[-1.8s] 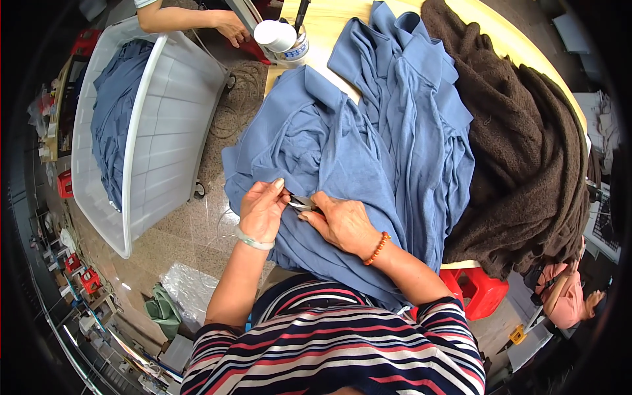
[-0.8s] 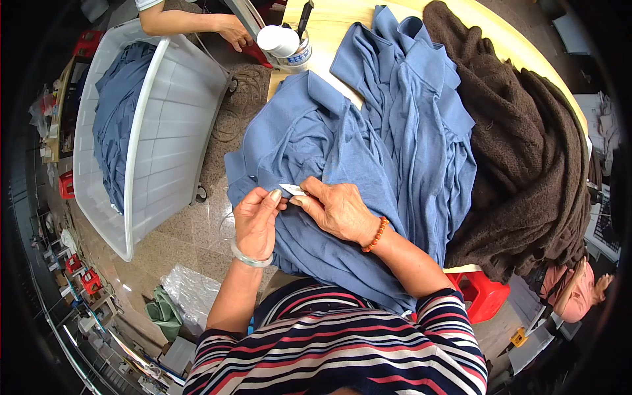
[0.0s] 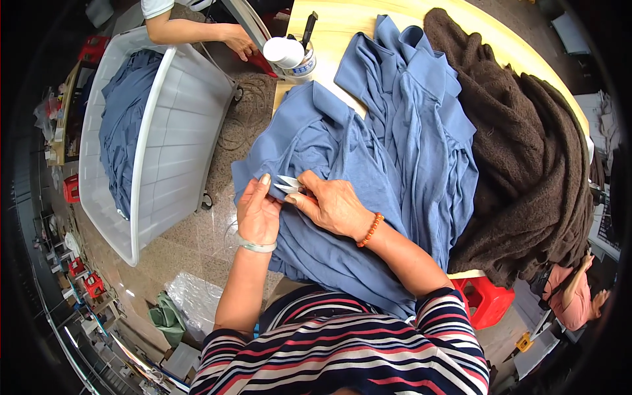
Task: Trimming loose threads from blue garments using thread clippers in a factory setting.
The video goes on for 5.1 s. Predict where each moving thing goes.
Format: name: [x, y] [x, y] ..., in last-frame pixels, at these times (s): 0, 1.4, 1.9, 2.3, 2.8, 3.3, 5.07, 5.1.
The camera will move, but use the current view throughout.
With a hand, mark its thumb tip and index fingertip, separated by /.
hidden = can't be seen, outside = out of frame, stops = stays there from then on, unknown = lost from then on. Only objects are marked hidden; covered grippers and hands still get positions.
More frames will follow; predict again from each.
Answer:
orange-handled thread clippers: [296, 188] [313, 204] [341, 205] [433, 176] [404, 205] [327, 295] [354, 227] [355, 228]
blue polo shirt: [331, 188] [341, 209] [356, 219] [398, 228] [398, 228] hidden hidden hidden
blue polo shirt: [432, 140] [432, 140] [432, 140] [438, 162] [410, 158] [356, 217] [357, 205] [356, 206]
left hand: [266, 176]/[269, 175] [227, 194]/[221, 186] [304, 178]/[301, 161] [277, 151]/[253, 118] [363, 88]/[361, 82] [228, 185]/[229, 182] [307, 224]/[310, 219] [314, 222]/[320, 223]
right hand: [292, 200]/[305, 186] [317, 213]/[326, 199] [348, 211]/[351, 202] [429, 181]/[439, 176] [396, 211]/[408, 195] [329, 293]/[333, 288] [358, 224]/[354, 216] [358, 225]/[354, 216]

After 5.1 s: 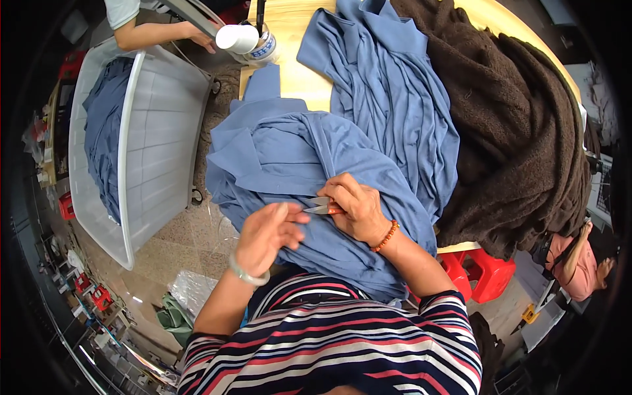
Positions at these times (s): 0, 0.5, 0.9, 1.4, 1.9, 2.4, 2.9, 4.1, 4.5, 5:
orange-handled thread clippers: [327, 205] [337, 195] [317, 205] [319, 199] [320, 197] [313, 196] [300, 209] [297, 200] [295, 207] [266, 187]
left hand: [282, 203]/[290, 203] [294, 197]/[302, 188] [295, 201]/[301, 190] [293, 201]/[300, 192] [293, 201]/[301, 191] [278, 198]/[286, 196] [259, 206]/[269, 207] [250, 192]/[250, 196] [241, 185]/[241, 181] [238, 191]/[245, 186]
right hand: [331, 202]/[324, 193] [332, 209]/[339, 188] [315, 217]/[326, 199] [316, 212]/[327, 201] [318, 210]/[326, 200] [308, 207]/[317, 190] [297, 223]/[308, 202] [293, 213]/[305, 200] [293, 219]/[305, 206] [267, 199]/[277, 184]

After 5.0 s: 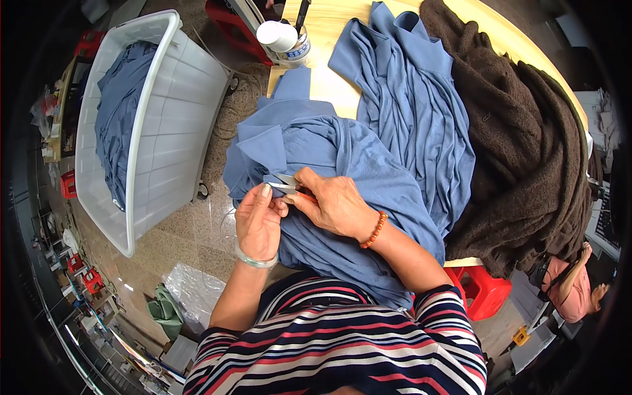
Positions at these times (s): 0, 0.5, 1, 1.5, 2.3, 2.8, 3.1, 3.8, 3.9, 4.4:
orange-handled thread clippers: [292, 187] [297, 188] [355, 154] [297, 251] [461, 186] [413, 204] [406, 224] [350, 295] [350, 281] [315, 212]
blue polo shirt: [338, 185] [338, 185] [320, 198] [331, 199] [328, 212] [328, 212] [328, 212] hidden hidden hidden
blue polo shirt: [422, 109] [422, 109] [422, 109] [422, 109] [430, 124] [421, 132] [420, 142] [359, 185] [346, 180] [352, 184]
left hand: [263, 188]/[270, 183] [265, 189]/[273, 184] [203, 202]/[207, 198] [253, 165]/[238, 143] [411, 69]/[422, 51] [384, 70]/[399, 53] [399, 80]/[431, 73] [223, 170]/[223, 167] [228, 192]/[228, 189] [288, 208]/[307, 215]
right hand: [292, 199]/[303, 185] [296, 200]/[306, 186] [340, 165]/[354, 157] [307, 256]/[310, 239] [458, 186]/[466, 178] [414, 208]/[417, 197] [409, 224]/[411, 211] [355, 291]/[354, 282] [354, 281]/[351, 271] [324, 219]/[317, 205]

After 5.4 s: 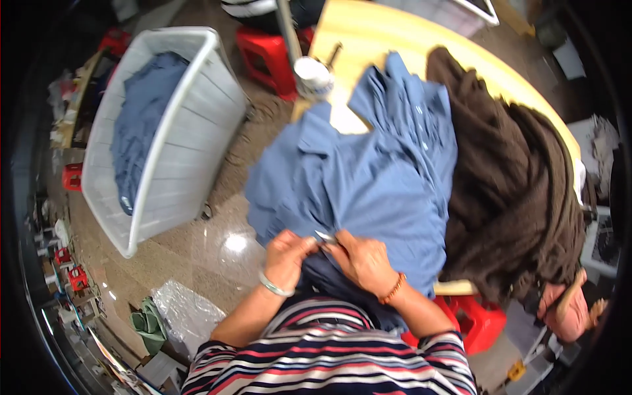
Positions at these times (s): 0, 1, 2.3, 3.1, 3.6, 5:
orange-handled thread clippers: [329, 240] [328, 241] [315, 241] [317, 239] [304, 217] [361, 226]
blue polo shirt: [355, 197] [353, 213] [351, 210] [352, 209] [352, 210] [415, 221]
left hand: [311, 239]/[307, 238] [300, 229]/[301, 233] [286, 213]/[284, 210] [286, 216]/[286, 215] [279, 216]/[279, 212] [355, 175]/[349, 166]
right hand: [331, 249]/[342, 244] [327, 249]/[341, 241] [315, 251]/[327, 243] [315, 250]/[329, 241] [302, 228]/[315, 220] [365, 230]/[363, 221]

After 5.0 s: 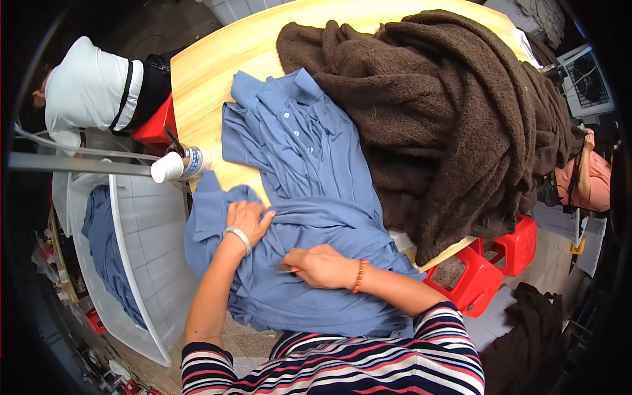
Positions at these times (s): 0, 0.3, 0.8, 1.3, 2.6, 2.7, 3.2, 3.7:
orange-handled thread clippers: [288, 268] [327, 152] [313, 183] [320, 174] [308, 191] [311, 188] [315, 176] [311, 172]
blue polo shirt: [311, 148] [311, 148] [298, 139] [308, 153] [312, 157] stops
left hand: [269, 216]/[260, 210] [284, 176]/[279, 176] [313, 150]/[302, 162] [282, 167]/[283, 156] [278, 168]/[277, 165] [277, 168]/[275, 166] [275, 167]/[271, 164] [280, 171]/[276, 168]
right hand: [295, 269]/[289, 262] [326, 157]/[322, 147] [315, 180]/[312, 170] [316, 183]/[321, 169] [322, 186]/[316, 176] [320, 188]/[316, 176] [308, 187]/[319, 172] [307, 181]/[322, 179]

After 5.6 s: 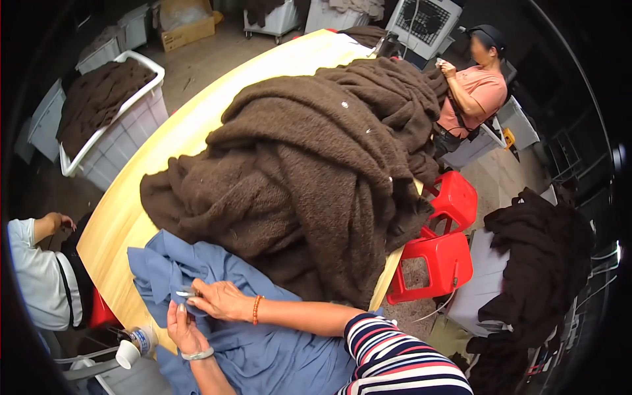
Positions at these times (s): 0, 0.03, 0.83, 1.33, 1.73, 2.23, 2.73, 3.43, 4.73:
orange-handled thread clippers: [190, 293] [190, 295] [213, 322] [212, 314] [186, 304] [214, 255] [219, 260] [225, 267] [235, 284]
blue polo shirt: [212, 286] [212, 286] [205, 296] [199, 292] [200, 296] [185, 316] [257, 375] stops
blue polo shirt: hidden hidden hidden hidden hidden hidden [194, 301] [194, 301] [205, 290]
left hand: [178, 307]/[173, 297] [180, 306]/[174, 295] [172, 299]/[176, 296] [175, 306]/[175, 302] [179, 308]/[182, 303] [141, 364]/[134, 344] outside outside [196, 313]/[193, 311]
right hand: [191, 302]/[197, 292] [192, 302]/[198, 291] [218, 324]/[213, 315] [215, 322]/[211, 310] [190, 309]/[195, 300] [207, 266]/[216, 255] outside [228, 269]/[227, 264] [225, 291]/[229, 293]

